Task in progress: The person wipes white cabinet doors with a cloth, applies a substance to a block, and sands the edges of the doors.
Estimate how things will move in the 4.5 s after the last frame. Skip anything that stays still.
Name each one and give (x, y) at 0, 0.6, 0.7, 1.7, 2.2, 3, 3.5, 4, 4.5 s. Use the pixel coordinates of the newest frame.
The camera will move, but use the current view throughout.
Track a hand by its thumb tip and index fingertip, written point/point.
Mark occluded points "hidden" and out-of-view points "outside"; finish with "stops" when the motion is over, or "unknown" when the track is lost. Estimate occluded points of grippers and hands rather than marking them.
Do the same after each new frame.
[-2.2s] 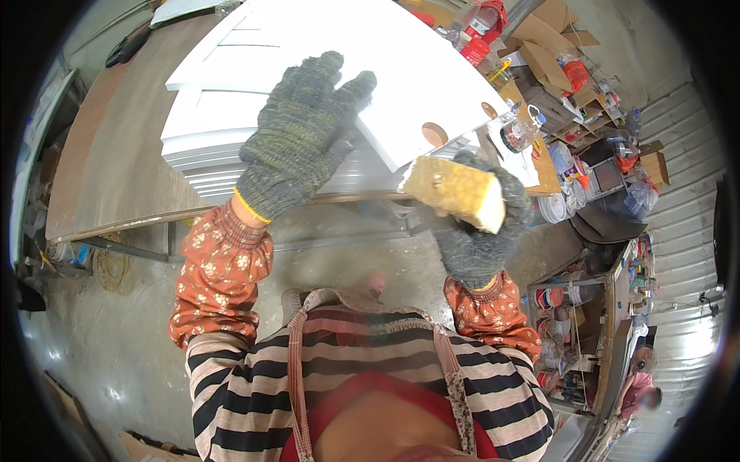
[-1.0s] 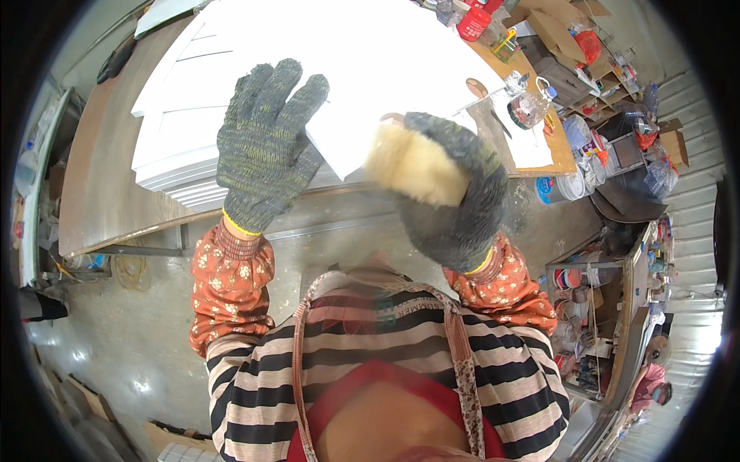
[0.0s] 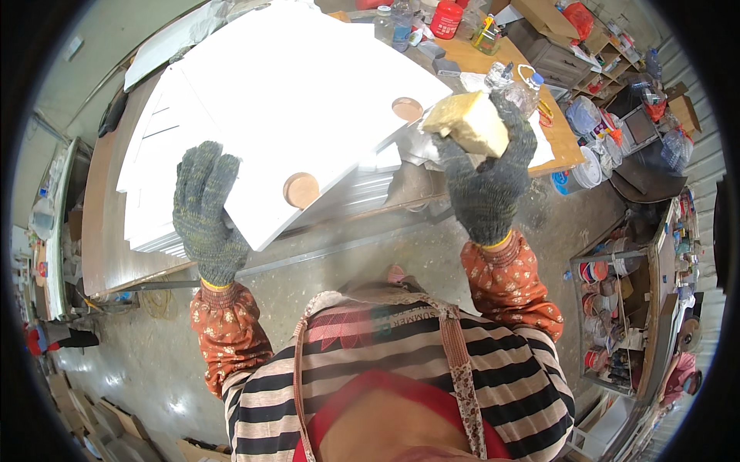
white cabinet door with round hinge holes: (295, 110) (297, 98) (294, 97) (295, 90) (295, 90) (297, 76) (294, 89) (295, 93) (304, 80)
yellow sanding sponge block: (467, 122) (442, 112) (465, 100) (508, 102) (533, 137) (336, 14) (326, 21) (323, 23) (345, 7)
white wiping cloth: (416, 144) (416, 144) (416, 144) (416, 144) (449, 154) (245, 207) (417, 168) (473, 117) (441, 128)
left hand: (268, 202)/(238, 157) (260, 207)/(223, 160) (258, 207)/(222, 161) (468, 180)/(476, 136) (437, 148)/(431, 146) (258, 213)/(218, 198) (414, 190)/(401, 157) (470, 157)/(478, 118) (463, 174)/(461, 141)
right hand: (421, 149)/(454, 107) (431, 122)/(459, 86) (445, 115)/(460, 89) (502, 113)/(528, 97) (526, 141)/(542, 123) (339, 55)/(330, 11) (337, 37)/(322, 6) (336, 37)/(316, 8) (348, 17)/(331, 6)

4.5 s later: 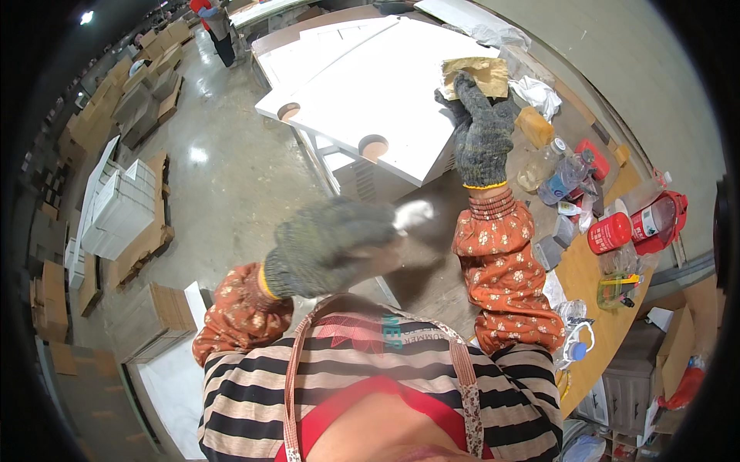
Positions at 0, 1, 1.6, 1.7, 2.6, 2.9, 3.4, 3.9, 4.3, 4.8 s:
white cabinet door with round hinge holes: (376, 83) (374, 82) (332, 90) (327, 85) (321, 85) (320, 82) (303, 70) (329, 84) (381, 97) (335, 71)
yellow sanding sponge block: (475, 76) (523, 146) (376, 38) (382, 39) (392, 49) (388, 45) (307, 62) (459, 51) (538, 73) (522, 98)
white wiping cloth: (409, 216) (320, 203) (258, 185) (239, 185) (256, 88) (231, 148) (242, 169) (208, 242) (220, 215) (242, 154)
left hand: (370, 257)/(394, 233) (417, 195)/(417, 155) (268, 187)/(263, 148) (249, 184)/(237, 149) (257, 79)/(255, 72) (235, 137)/(239, 124) (271, 121)/(275, 80) (180, 235)/(175, 220) (214, 203)/(190, 167) (225, 130)/(200, 110)
right hand: (462, 82)/(471, 70) (530, 150)/(516, 140) (382, 68)/(380, 44) (379, 67)/(378, 42) (388, 55)/(396, 43) (388, 53)/(393, 38) (324, 79)/(317, 57) (454, 66)/(457, 50) (535, 72)/(539, 65) (521, 107)/(524, 91)

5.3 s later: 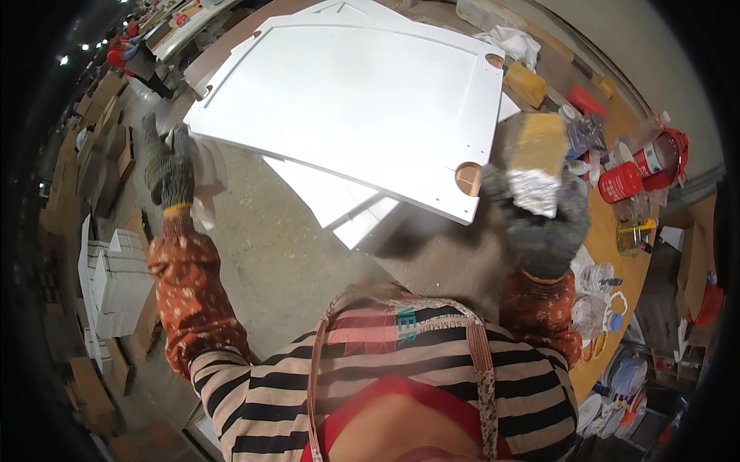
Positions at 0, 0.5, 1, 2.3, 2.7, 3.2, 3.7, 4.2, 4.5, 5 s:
white cabinet door with round hinge holes: (358, 102) (386, 103) (436, 105) (360, 97) (366, 99) (364, 102) (348, 114) (333, 123) (318, 124) (317, 120)
yellow sanding sponge block: (536, 159) (548, 170) (559, 202) (574, 260) (555, 288) (555, 321) stops
white wiping cloth: (201, 173) (248, 175) (385, 227) (238, 237) (245, 245) (252, 244) (259, 243) (270, 244) (276, 249) (276, 241)
thin metal scraper blade: hidden hidden hidden (532, 307) (532, 307) (532, 293) (550, 290) (420, 248) (381, 235) (386, 235)
left hand: (184, 127)/(156, 115) (239, 138)/(217, 80) (390, 216)/(442, 141) (228, 211)/(265, 175) (236, 218)/(283, 179) (258, 210)/(283, 181) (264, 226)/(293, 176) (291, 222)/(310, 167) (292, 225)/(306, 168) (295, 224)/(305, 170)
right hand: (540, 198)/(539, 168) (539, 207)/(551, 177) (563, 222)/(574, 179) (581, 247)/(586, 246) (556, 291)/(564, 282) (537, 304)/(534, 316) (548, 301)/(549, 300) (433, 283)/(427, 257) (401, 296)/(399, 254) (407, 295)/(399, 259)

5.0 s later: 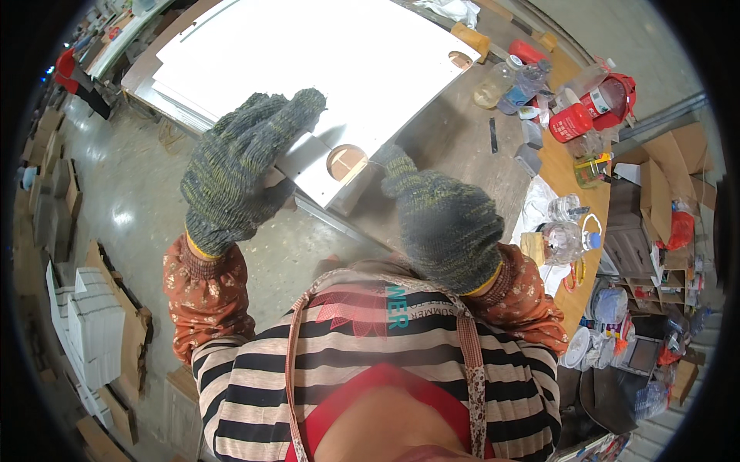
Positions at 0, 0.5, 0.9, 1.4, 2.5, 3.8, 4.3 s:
left hand: (289, 170)/(305, 106) (293, 173)/(307, 109) (298, 175)/(307, 108) (301, 178)/(302, 107) (289, 169)/(309, 109) (301, 175)/(309, 109) (305, 176)/(310, 101)
right hand: (407, 219)/(393, 187) (396, 214)/(406, 152) (395, 215)/(402, 152) (381, 242)/(400, 152) (409, 213)/(401, 168) (399, 231)/(396, 180) (380, 232)/(390, 163)

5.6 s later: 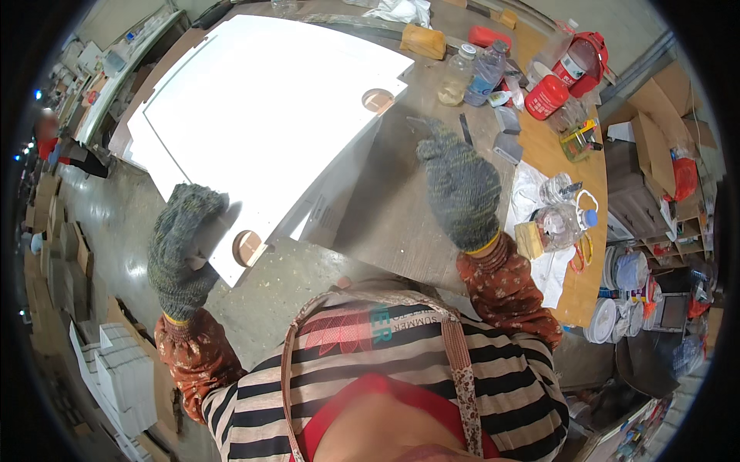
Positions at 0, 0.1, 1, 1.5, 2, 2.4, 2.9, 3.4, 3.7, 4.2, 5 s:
white wiping cloth: (197, 260) (194, 261) (198, 257) (197, 259) (193, 259) (191, 262) (191, 264) (188, 265) (185, 264) (189, 273) (197, 289)
thin metal scraper blade: (417, 122) (416, 116) (401, 103) (399, 105) (398, 105) (394, 108) (391, 115) (401, 103) (399, 96) (388, 99) (470, 216)
left hand: (224, 238)/(211, 196) (218, 239)/(206, 199) (229, 238)/(214, 198) (219, 242)/(204, 195) (222, 237)/(208, 198) (214, 235)/(198, 199) (213, 237)/(198, 200) (218, 245)/(190, 202) (212, 247)/(187, 206) (202, 241)/(187, 201) (174, 277)/(125, 248)
right hand: (431, 167)/(418, 148) (435, 160)/(421, 141) (431, 139)/(421, 118) (419, 138)/(408, 117) (421, 141)/(409, 112) (423, 147)/(412, 128) (408, 159)/(400, 121) (385, 125)/(383, 123) (378, 133)/(376, 109) (370, 125)/(370, 108) (478, 209)/(491, 189)

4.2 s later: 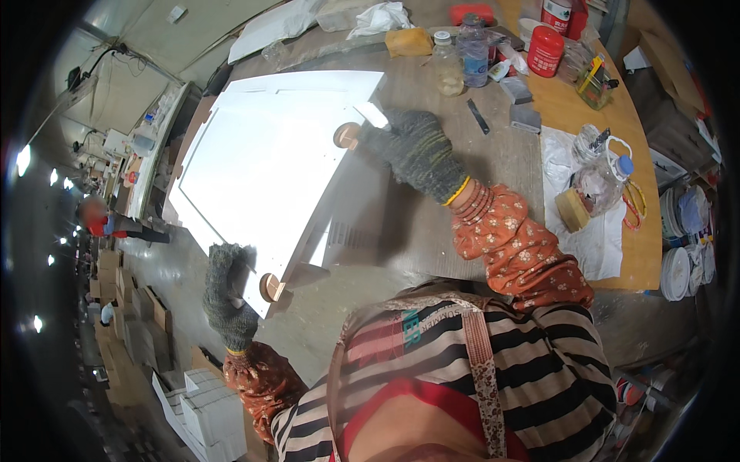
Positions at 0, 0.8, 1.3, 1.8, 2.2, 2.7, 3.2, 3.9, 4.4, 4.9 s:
white cabinet door with round hinge holes: (268, 162) (267, 161) (257, 174) (251, 177) (258, 177) (261, 180) (252, 186) (270, 181) (275, 178) (279, 197)
white wiping cloth: (242, 308) (250, 319) (281, 332) (280, 352) (241, 290) (238, 317) (371, 296) (399, 112) (273, 285) (384, 55)
thin metal scraper blade: (371, 114) (504, 200) hidden hidden hidden (364, 228) hidden hidden hidden hidden
left hand: (250, 281)/(228, 251) (229, 313)/(185, 297) (266, 352)/(217, 350) (288, 346)/(233, 367) (216, 276)/(176, 291) (222, 318)/(182, 335) (402, 318)/(324, 253) (248, 304)/(246, 281) (232, 279)/(220, 267) (243, 282)/(226, 271)
right hand: (361, 145)/(361, 129) (507, 190)/(514, 166) (354, 133)/(351, 96) (356, 106)/(340, 89) (376, 152)/(354, 143) (359, 250)/(321, 229) (382, 271)/(348, 222) (402, 112)/(407, 71) (279, 203)/(268, 209) (371, 47)/(388, 31)

